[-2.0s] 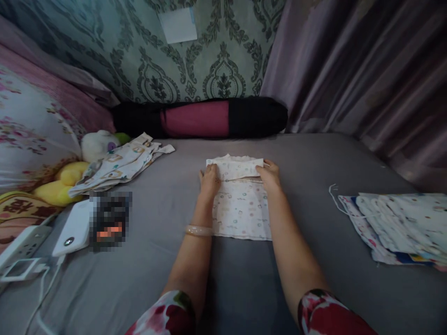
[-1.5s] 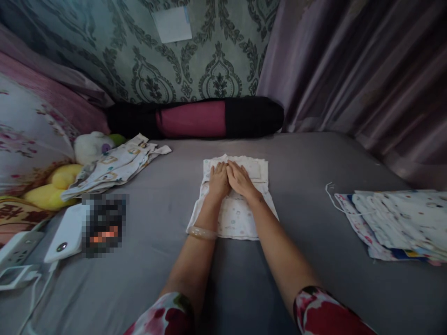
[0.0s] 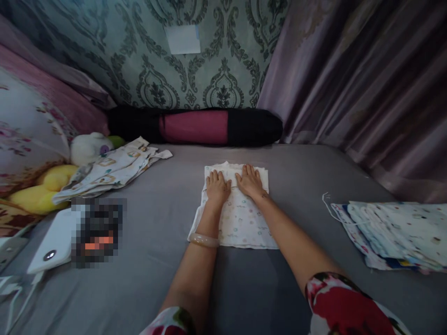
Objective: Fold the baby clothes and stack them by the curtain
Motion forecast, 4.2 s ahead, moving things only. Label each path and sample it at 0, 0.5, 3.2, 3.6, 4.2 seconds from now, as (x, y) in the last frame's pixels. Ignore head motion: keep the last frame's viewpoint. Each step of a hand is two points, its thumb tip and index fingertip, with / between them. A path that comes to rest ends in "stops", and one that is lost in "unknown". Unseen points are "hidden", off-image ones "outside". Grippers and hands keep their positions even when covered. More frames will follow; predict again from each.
left hand: (229, 181)/(219, 172) (222, 176)/(217, 168) (206, 187)/(202, 191) (204, 189)/(202, 190) (200, 193)/(196, 192)
right hand: (238, 173)/(245, 165) (230, 171)/(234, 163) (267, 188)/(267, 193) (263, 191)/(266, 194) (272, 195)/(273, 194)

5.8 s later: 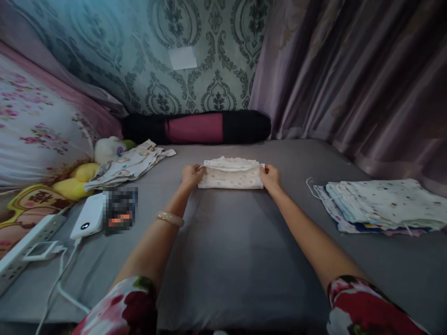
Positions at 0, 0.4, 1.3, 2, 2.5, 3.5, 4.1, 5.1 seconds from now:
right hand: (261, 168)/(260, 170) (258, 162)/(258, 163) (258, 163)/(260, 166) (257, 160)/(259, 166) (260, 167)/(260, 166) (226, 169)/(225, 162) (228, 169)/(230, 161) (250, 168)/(255, 162)

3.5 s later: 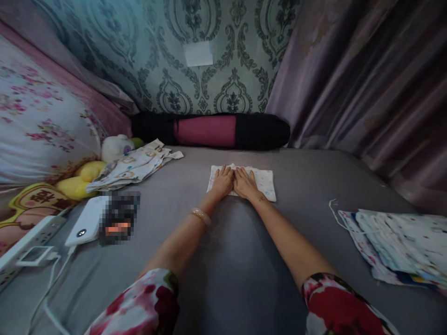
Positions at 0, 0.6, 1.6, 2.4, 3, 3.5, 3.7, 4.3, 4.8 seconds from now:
left hand: (231, 178)/(234, 172) (232, 178)/(230, 171) (222, 179)/(216, 171) (228, 176)/(221, 170) (230, 174)/(223, 168) (235, 179)/(228, 172) (236, 178)/(229, 171) (240, 181)/(236, 173) (230, 177)/(230, 174)
right hand: (235, 180)/(234, 170) (237, 180)/(240, 170) (262, 181)/(268, 173) (256, 178)/(263, 171) (254, 176)/(260, 170) (249, 180)/(253, 172) (249, 178)/(252, 172) (244, 180)/(245, 173) (235, 176)/(238, 168)

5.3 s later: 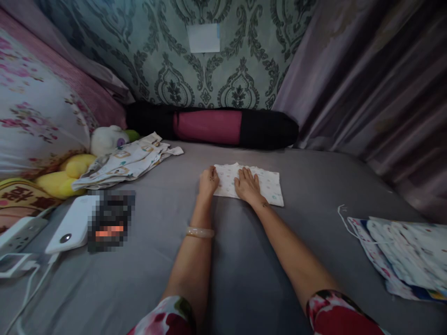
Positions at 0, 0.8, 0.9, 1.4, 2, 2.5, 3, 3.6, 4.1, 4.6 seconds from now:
left hand: (215, 171)/(216, 168) (210, 171)/(213, 168) (209, 171)/(212, 168) (208, 171)/(212, 168) (207, 169)/(211, 166) (225, 172)/(229, 166) (229, 173)/(230, 168) (237, 181)/(238, 175) (238, 181)/(237, 174) (235, 178)/(234, 171)
right hand: (236, 178)/(239, 170) (226, 175)/(230, 168) (223, 174)/(227, 166) (218, 175)/(222, 167) (210, 181)/(212, 168) (226, 179)/(228, 167) (232, 178)/(234, 168) (241, 180)/(243, 171) (251, 178)/(256, 170) (257, 177)/(263, 170)

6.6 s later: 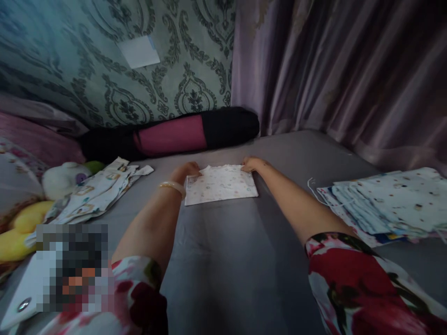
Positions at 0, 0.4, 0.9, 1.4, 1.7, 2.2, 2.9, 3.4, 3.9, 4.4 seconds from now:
white patterned baby shirt: (221, 183) (221, 182) (217, 164) (222, 200) (222, 207) (222, 203) stops
left hand: (200, 176)/(200, 173) (197, 174)/(198, 173) (187, 157)/(187, 156) (189, 207)/(196, 202) (187, 221)/(197, 216) (216, 199)/(219, 190) (217, 194)/(214, 185) (210, 193)/(204, 186) (197, 198)/(196, 187) (209, 192)/(205, 186)
right hand: (244, 171)/(243, 170) (245, 167)/(242, 164) (247, 150)/(244, 148) (260, 199)/(254, 198) (264, 213)/(255, 211) (225, 198)/(220, 187) (221, 195)/(220, 184) (234, 189)/(235, 180) (246, 189)/(247, 178) (236, 188)/(239, 177)

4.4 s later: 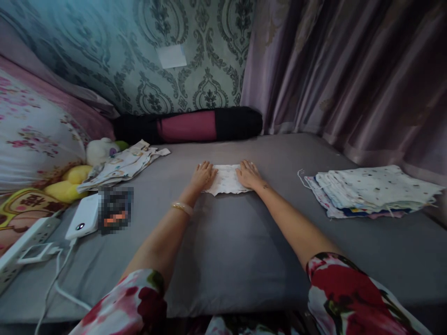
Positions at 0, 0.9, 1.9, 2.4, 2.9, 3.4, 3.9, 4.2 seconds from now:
left hand: (216, 171)/(213, 168) (224, 172)/(219, 168) (218, 174)/(215, 170) (205, 178)/(204, 174) (200, 178)/(198, 177) (188, 173)/(191, 172) (179, 174)/(179, 176) (179, 174)/(179, 175)
right hand: (238, 170)/(241, 163) (230, 171)/(233, 165) (222, 175)/(225, 168) (220, 174)/(222, 167) (213, 174)/(217, 167) (206, 173)/(210, 166) (204, 175)/(208, 167) (199, 173)/(203, 166)

